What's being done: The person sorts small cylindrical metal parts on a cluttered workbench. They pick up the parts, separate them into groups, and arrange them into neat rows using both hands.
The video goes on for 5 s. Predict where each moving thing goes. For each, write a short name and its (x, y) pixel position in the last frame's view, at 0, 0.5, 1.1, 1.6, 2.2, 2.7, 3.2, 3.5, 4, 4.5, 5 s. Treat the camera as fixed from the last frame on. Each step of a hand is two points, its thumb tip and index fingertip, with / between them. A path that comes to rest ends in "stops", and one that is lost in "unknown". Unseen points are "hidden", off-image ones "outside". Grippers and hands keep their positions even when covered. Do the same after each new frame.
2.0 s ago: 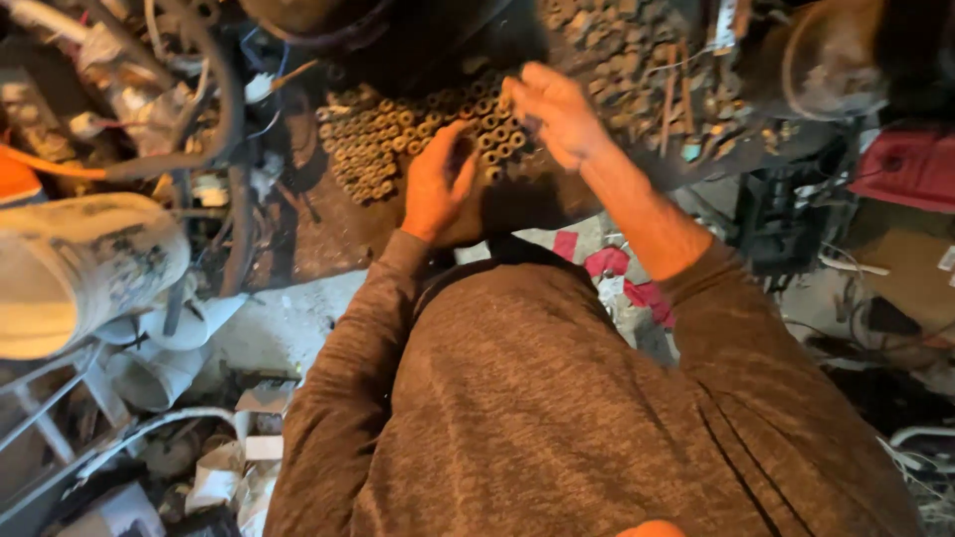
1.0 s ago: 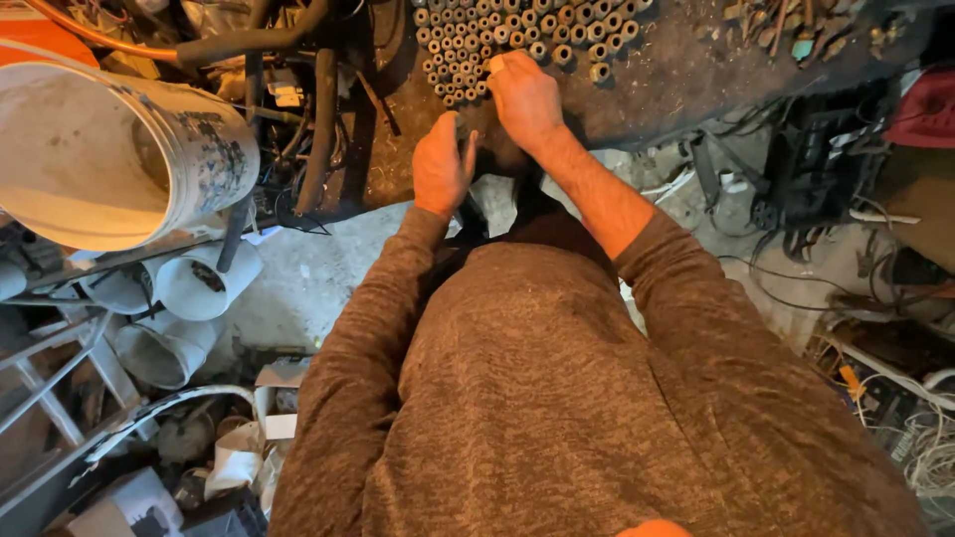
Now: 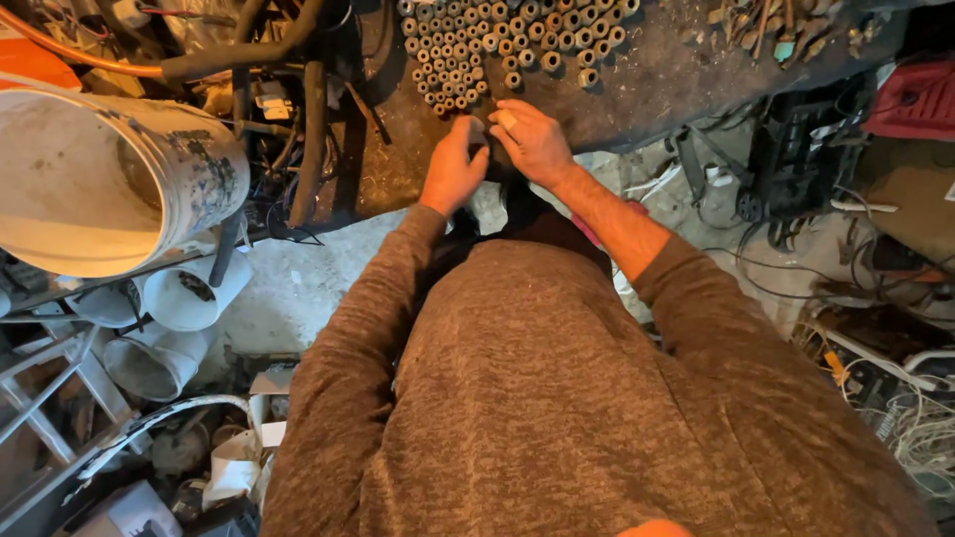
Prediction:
small metal flare nut: hidden hidden hidden hidden hidden hidden outside (653, 32) (515, 143) (517, 125) (506, 128)
small metal flare nut: hidden hidden hidden hidden hidden hidden hidden hidden (475, 155) (476, 143) (492, 126)
left hand: (488, 147)/(479, 125) (494, 134)/(483, 132) (487, 123)/(493, 132) (501, 139)/(498, 125) (612, 48)/(604, 45) outside outside (640, 56)/(641, 17) (485, 160)/(473, 153) (486, 153)/(475, 143) (493, 137)/(484, 137)
right hand: (493, 135)/(492, 123) (506, 129)/(508, 120) (495, 119)/(499, 108) (516, 108)/(521, 108) outside outside outside (648, 72)/(649, 40) (518, 148)/(520, 141) (515, 134)/(528, 122) (512, 134)/(518, 127)

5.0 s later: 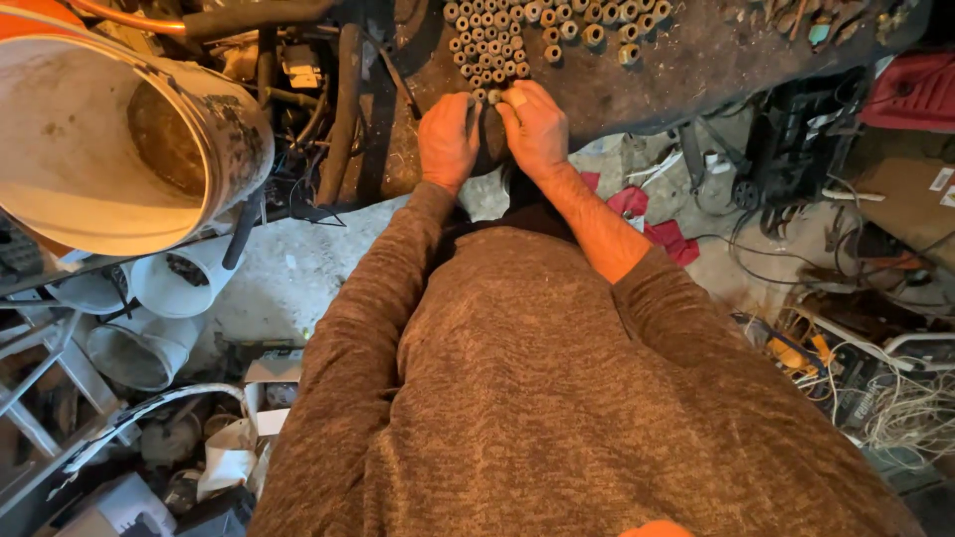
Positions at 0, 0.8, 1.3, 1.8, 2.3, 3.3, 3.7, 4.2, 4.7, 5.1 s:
small metal flare nut: (494, 97) (517, 94) (517, 94) (517, 94) hidden hidden hidden hidden hidden hidden
small metal flare nut: (479, 95) (501, 97) (501, 97) (501, 97) hidden hidden hidden hidden hidden hidden
small metal flare nut: hidden hidden (767, 13) (728, 50) (653, 71) (502, 113) (496, 109) hidden hidden hidden
left hand: (479, 107)/(470, 106) (508, 97)/(500, 93) (692, 57)/(689, 50) (721, 58)/(734, 33) (612, 101)/(618, 71) (503, 125)/(493, 107) (497, 119)/(480, 130) (501, 118)/(505, 97) (506, 119)/(507, 101) (510, 120)/(515, 93)
right hand: (500, 105)/(506, 97) (626, 72)/(643, 55) (758, 20)/(777, 12) (736, 51)/(748, 38) (725, 25)/(747, 6) (670, 57)/(682, 45) (514, 119)/(526, 107) (518, 105)/(526, 100) (521, 103)/(529, 98) (532, 104)/(540, 97)

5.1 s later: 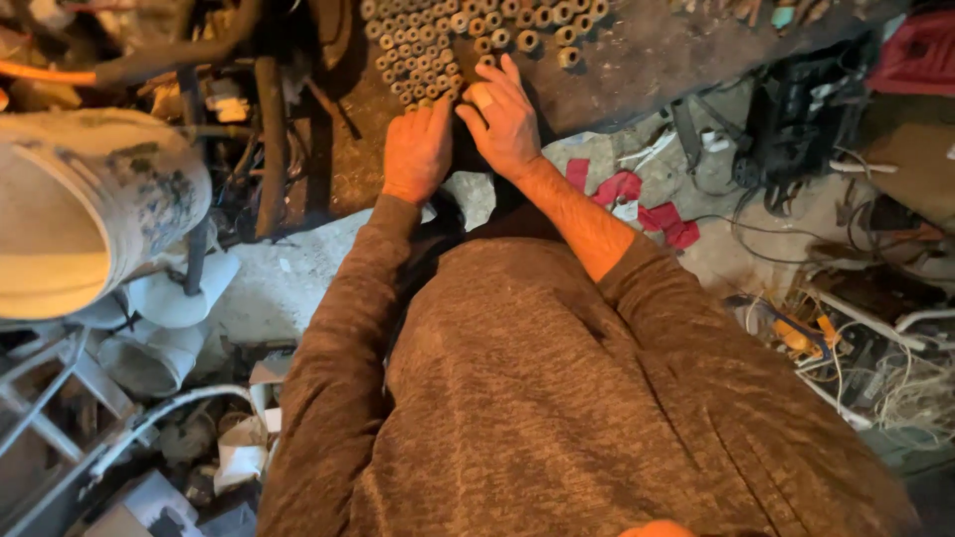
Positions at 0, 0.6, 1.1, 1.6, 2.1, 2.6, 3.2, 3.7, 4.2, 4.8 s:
small metal flare nut: hidden hidden (648, 6) (575, 31) hidden hidden (418, 141) (418, 140) stops
small metal flare nut: hidden hidden hidden outside (519, 134) (454, 159) (450, 120) (447, 118) (458, 122) (458, 122)
left hand: (446, 124)/(446, 96) (582, 92)/(582, 78) (661, 16)/outside (596, 36)/(596, 16) (523, 150)/(525, 123) (446, 169)/(440, 163) (420, 153)/(407, 146) (417, 147)/(406, 149) (505, 137)/(494, 135) (628, 6)/outside
right hand: (463, 106)/(470, 98) outside (662, 7)/(667, 13) outside (532, 141)/(533, 130) (452, 174)/(457, 161) (455, 131)/(460, 119) (455, 123)/(460, 110) outside outside

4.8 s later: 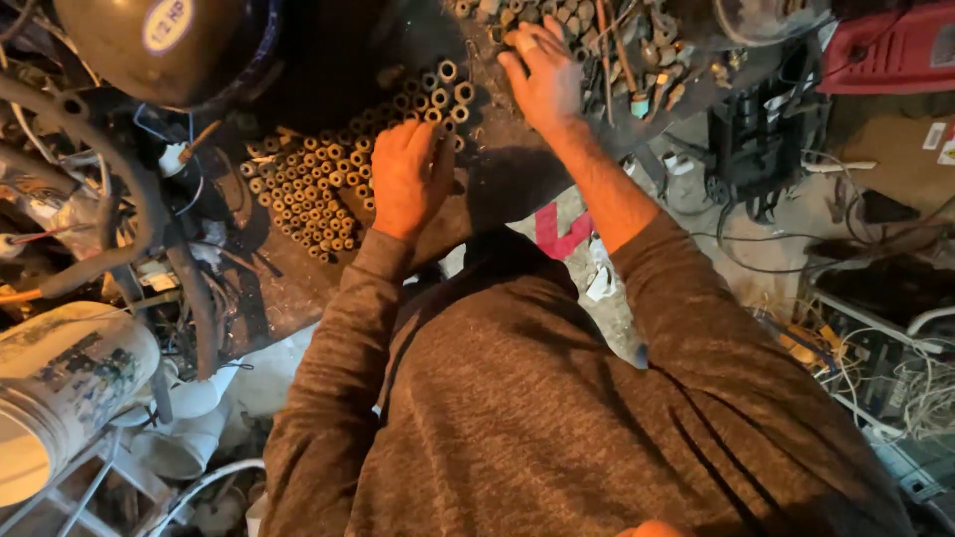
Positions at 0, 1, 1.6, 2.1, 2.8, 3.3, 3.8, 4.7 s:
large metal flare nut: hidden hidden (498, 71) (460, 139) (407, 243) (346, 323) (317, 318) (441, 208)
small metal flare nut: hidden hidden hidden hidden hidden (358, 266) (326, 283) (326, 283)
left hand: (450, 144)/(443, 138) (451, 26)/(449, 12) (505, 94)/(504, 62) (473, 158)/(462, 126) (417, 247)/(403, 228) (362, 321)/(345, 310) (337, 312)/(319, 306) (404, 289)/(382, 265)
right hand: (505, 54)/(514, 37) (493, 9)/outside (563, 74)/(570, 43) (520, 42)/(523, 22) (517, 118)/(513, 97) (372, 259)/(363, 234) (354, 258)/(351, 248) (448, 207)/(455, 192)

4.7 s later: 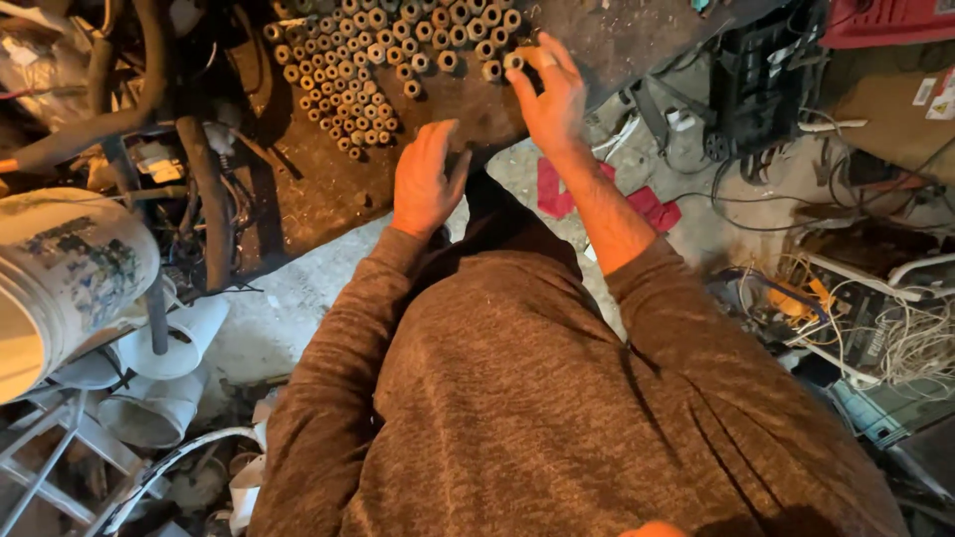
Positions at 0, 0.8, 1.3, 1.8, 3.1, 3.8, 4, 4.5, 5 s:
small brass flare nut: hidden hidden hidden outside (469, 103) (409, 150) (408, 135) (409, 130) (385, 132)
brass flare nut: hidden hidden hidden hidden (445, 97) (379, 236) (383, 231) (395, 212) (403, 198)
left hand: (467, 154)/(450, 117) (481, 135)/(473, 128) (489, 95)/(480, 91) (501, 34)/(495, 0) (451, 112)/(458, 79) (395, 242)/(382, 225) (398, 237)/(386, 218) (408, 217)/(393, 195) (413, 203)/(393, 181)
right hand: (514, 71)/(524, 52) (564, 23)/(572, 5) unknown

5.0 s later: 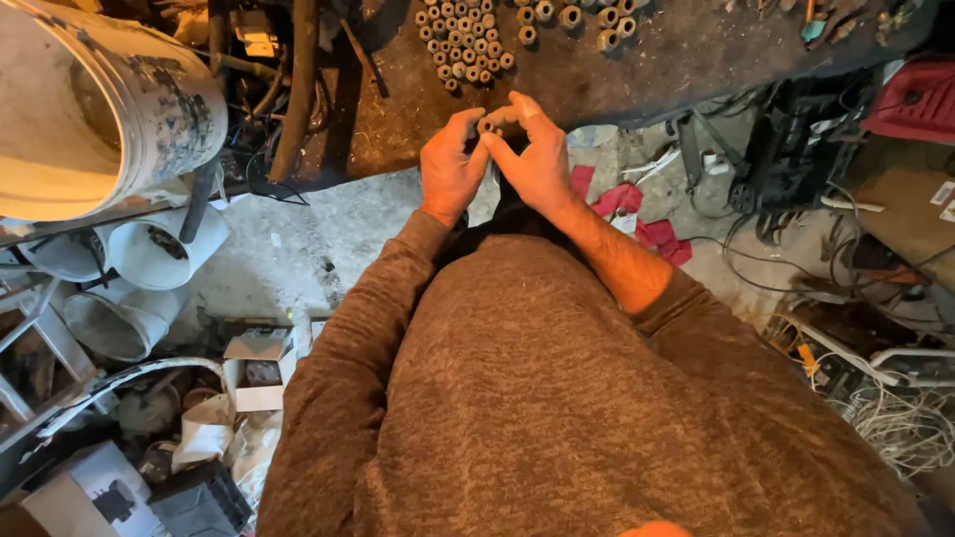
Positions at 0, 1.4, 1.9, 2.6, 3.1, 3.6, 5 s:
brass flare nut: (488, 127) (547, 23) (584, 18) stops
brass flare nut: hidden hidden hidden outside outside outside (581, 49)
left hand: (490, 138)/(479, 109) (498, 158)/(492, 145) (535, 134)/(528, 127) outside outside outside (540, 154)/(534, 135)
right hand: (490, 135)/(506, 100) (547, 39)/(555, 26) outside outside outside outside (589, 59)/(599, 46)

